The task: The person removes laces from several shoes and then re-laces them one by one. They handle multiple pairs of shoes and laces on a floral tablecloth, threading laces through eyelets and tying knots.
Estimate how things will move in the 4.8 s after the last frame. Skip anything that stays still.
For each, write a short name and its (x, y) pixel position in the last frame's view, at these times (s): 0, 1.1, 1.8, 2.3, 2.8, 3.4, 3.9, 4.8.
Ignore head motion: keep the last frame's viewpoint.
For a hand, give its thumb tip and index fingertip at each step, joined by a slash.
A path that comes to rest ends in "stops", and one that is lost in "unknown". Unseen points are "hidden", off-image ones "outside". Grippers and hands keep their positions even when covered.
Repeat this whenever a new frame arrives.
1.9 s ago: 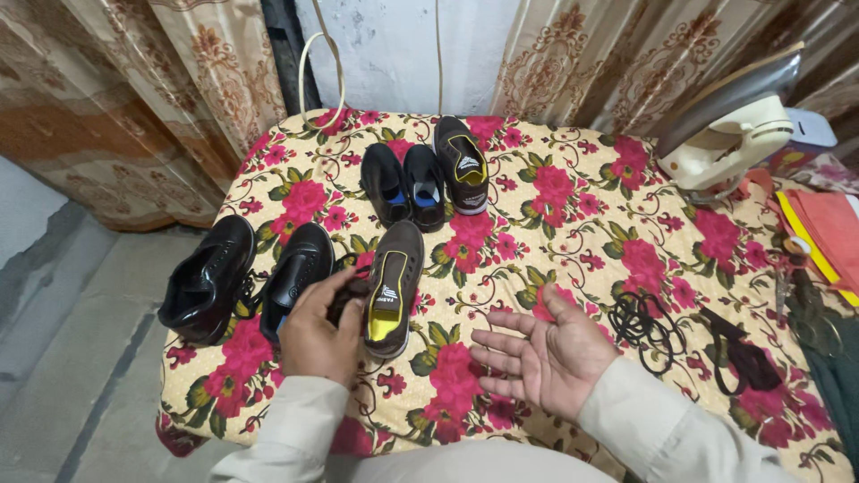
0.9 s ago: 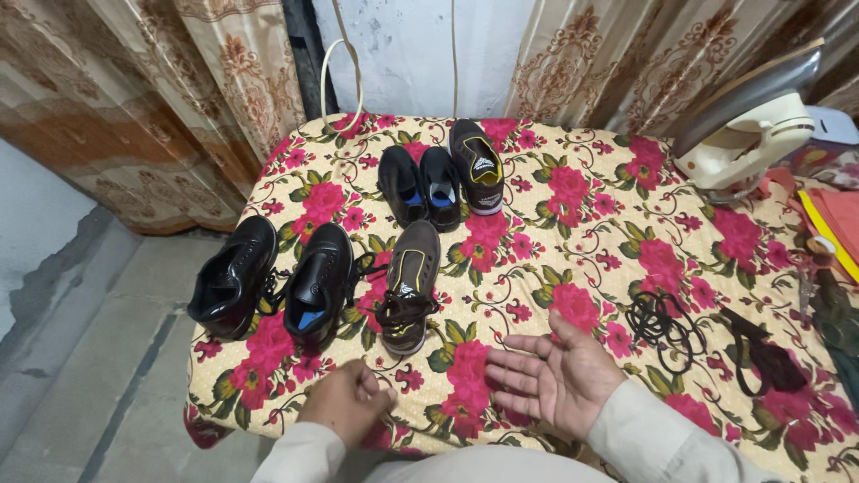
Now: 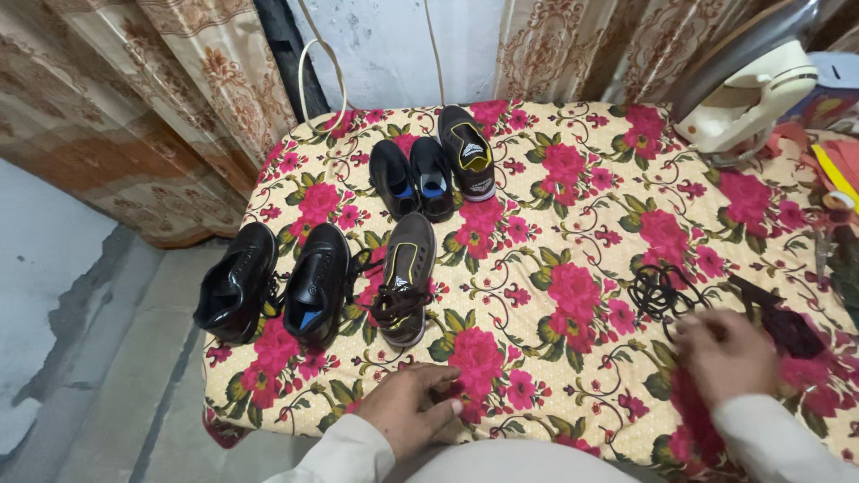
brown sneaker with yellow trim: (467, 152) (491, 179) (481, 271) (458, 271) (482, 272) (486, 235) stops
dark brown flat shoelace: (785, 322) (785, 322) (785, 322) (785, 322) (785, 322) (764, 305) (705, 260) (510, 322)
left hand: (454, 409)/(453, 375) (417, 410)/(425, 389) (439, 418)/(435, 384) (440, 427)/(435, 392) (442, 433)/(438, 393) (448, 433)/(442, 394) (504, 393)/(502, 373) (492, 282)/(514, 283)
right hand: (680, 319)/(678, 315) (504, 234)/(507, 219) (494, 334)/(498, 320) (472, 335)/(474, 324) (477, 342)/(478, 327) (745, 321)/(767, 319) (685, 265)/(692, 248) (498, 313)/(498, 292)

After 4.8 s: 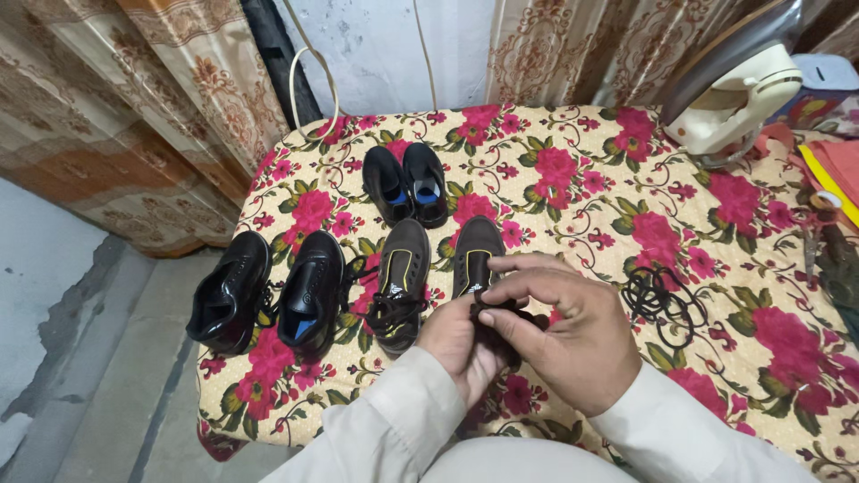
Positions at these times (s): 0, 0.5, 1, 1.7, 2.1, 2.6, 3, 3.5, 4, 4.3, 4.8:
dark brown flat shoelace: (503, 329) (491, 307) hidden hidden (545, 320) (531, 317) (529, 329) (441, 299) (372, 275) (416, 266) (471, 302)
left hand: (487, 288)/(509, 289) (487, 259)/(495, 264) (531, 281)/(532, 269) (578, 313)/(572, 242) (560, 347)/(551, 261) (529, 337)/(533, 295) (530, 368)/(544, 340) (455, 331)/(466, 315) (381, 281)/(383, 259) (417, 276)/(415, 256) (468, 312)/(463, 251)
right hand: (492, 319)/(492, 298) (536, 290)/(528, 280) (532, 273)/(495, 274) (525, 278)/(485, 268) (522, 283)/(503, 271) (545, 271)/(489, 267) (562, 253)/(489, 280) (580, 251)/(506, 283) (613, 277)/(566, 294) (629, 285)/(584, 304) (636, 303)/(596, 317)

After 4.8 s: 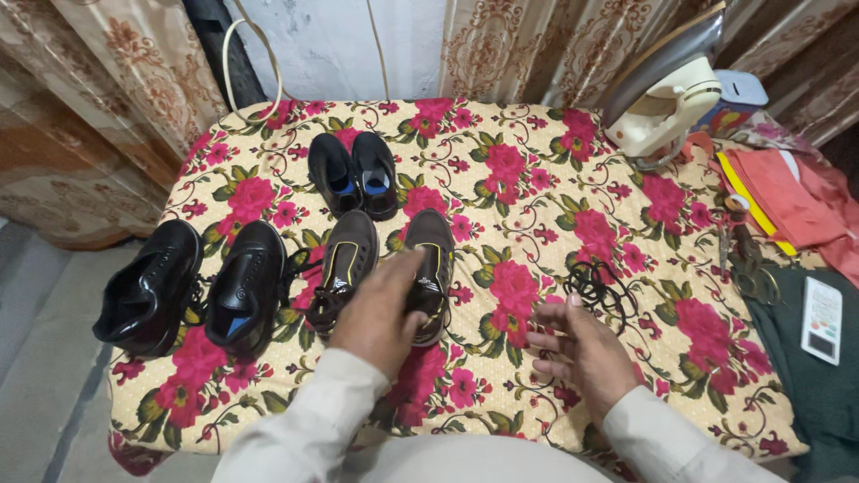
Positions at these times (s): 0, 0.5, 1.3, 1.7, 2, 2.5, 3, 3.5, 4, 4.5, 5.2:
small black shoe with blue insole: (374, 174) (374, 174) (374, 174) (374, 174) (374, 174) (351, 159) (353, 148) (356, 148) (473, 147) (503, 271) (535, 271)
left hand: (417, 309)/(413, 246) (405, 363)/(363, 292) (412, 374)/(382, 297) (409, 378)/(382, 304) (389, 361)/(376, 302) (344, 313)/(333, 277) (335, 288)/(325, 259) (335, 294)/(325, 264) (354, 321)/(348, 290) (400, 353)/(401, 318) (429, 347)/(428, 312)
right hand: (578, 299)/(542, 312) (460, 352)/(462, 289) (450, 381)/(444, 297) (453, 366)/(453, 284) (464, 268)/(464, 224) (371, 190)/(375, 162) (356, 192)/(378, 190) (385, 177)/(388, 157) (505, 218)/(517, 199) (499, 343)/(504, 324) (610, 297)/(619, 299)

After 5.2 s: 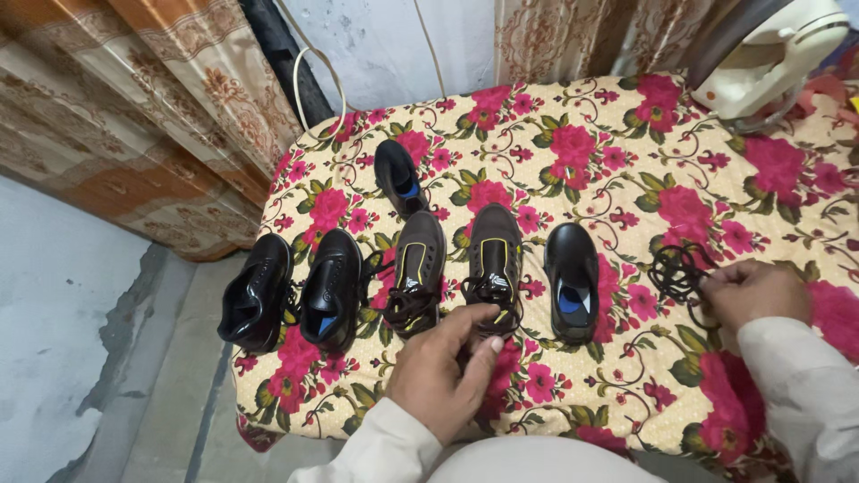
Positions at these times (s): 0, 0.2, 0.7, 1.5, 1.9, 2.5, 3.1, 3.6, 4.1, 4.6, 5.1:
black round shoelace: (682, 274) (670, 268) (607, 302) (615, 240) (583, 275) (556, 280) (560, 325) (542, 324) (559, 339) (564, 332) (601, 360)
left hand: (493, 344)/(491, 309) (516, 338)/(515, 305) (607, 303)/(606, 266) (422, 221)/(425, 225) (577, 297)/(576, 293) (535, 288)/(534, 273) (553, 328)/(552, 315) (536, 331)/(538, 321) (555, 350)/(562, 339) (557, 359)/(570, 334) (576, 338)/(600, 328)
right hand: (705, 280)/(716, 282) (688, 259)/(699, 250) (618, 292)/(605, 270) (710, 255)/(697, 244) (605, 280)/(594, 266) (617, 297)/(605, 282) (558, 329)/(566, 311) (526, 383)/(503, 298) (516, 366)/(497, 315) (544, 357)/(529, 334) (600, 338)/(578, 308)

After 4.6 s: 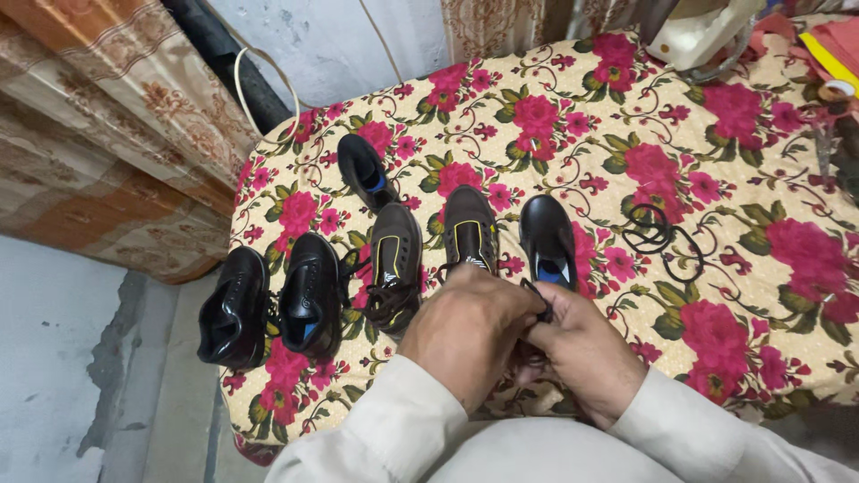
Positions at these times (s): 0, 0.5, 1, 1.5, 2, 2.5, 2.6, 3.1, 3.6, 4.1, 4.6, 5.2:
small black shoe with blue insole: (365, 172) (365, 172) (365, 172) (365, 172) (365, 172) (365, 172) (365, 172) (365, 172) (365, 172) (352, 156) (361, 160) (472, 118)
black round shoelace: (540, 306) (581, 328) (579, 241) (558, 266) (555, 259) (555, 262) (555, 262) (558, 262) (548, 260) stops
left hand: (526, 333)/(536, 307) (548, 310)/(571, 297) (519, 262)/(528, 226) (455, 299)/(461, 272) (522, 324)/(526, 323) (556, 355)/(546, 358) (558, 356)/(545, 361) (548, 350)/(542, 354) (510, 284)/(516, 286) (383, 181)/(373, 165) (382, 180)/(373, 182) (480, 193)/(476, 163)
right hand: (523, 333)/(506, 313) (576, 307)/(553, 281) (605, 237)/(595, 224) (608, 232)/(590, 202) (575, 281)/(573, 244) (558, 310)/(580, 320) (563, 293)/(576, 304) (575, 287)/(573, 274) (653, 273)/(651, 231) (639, 289)/(647, 240) (645, 285)/(654, 236) (570, 241)/(580, 177)

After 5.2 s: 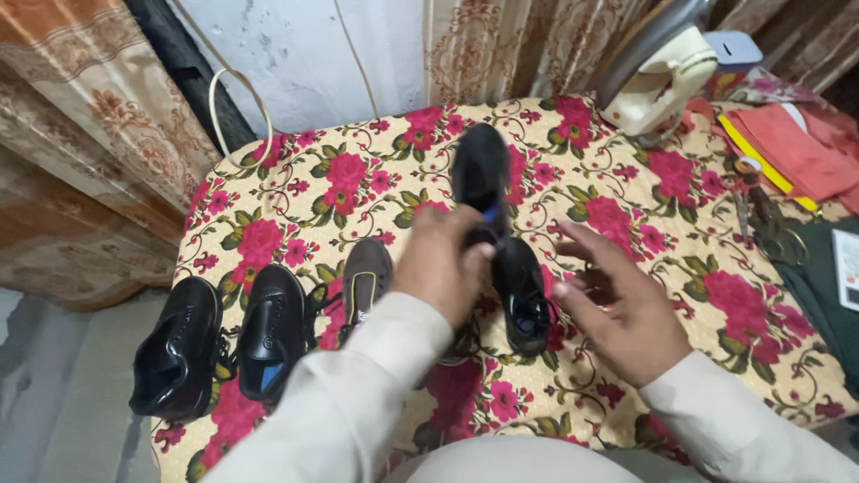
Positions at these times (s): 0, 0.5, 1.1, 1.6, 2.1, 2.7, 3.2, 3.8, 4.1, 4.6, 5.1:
small black shoe with blue insole: (481, 181) (630, 277) (618, 267) (618, 267) (618, 267) (618, 267) (618, 267) (618, 267) (618, 267) hidden hidden
black round shoelace: (591, 279) (599, 279) (609, 280) (618, 292) (595, 261) (559, 316) (582, 319) (571, 301) (543, 318) (585, 288) (609, 323)
left hand: (482, 250)/(479, 222) (608, 371)/(614, 312) (593, 408)/(569, 372) (596, 404)/(575, 378) (566, 276)/(576, 283) (566, 267)/(588, 283) (602, 327)/(604, 317) (568, 253)/(577, 271) (544, 246)/(585, 271) (615, 249)/(607, 271) (650, 349)/(664, 268)
right hand: (564, 299)/(569, 238) (607, 344)/(625, 318) (629, 316)/(634, 295) (638, 304)/(638, 292) (635, 278)/(627, 258) (588, 336)/(589, 309) (600, 362)/(613, 255) (611, 305)/(601, 282) (574, 329)/(567, 294) (641, 268)/(582, 256) (620, 273)/(601, 267)

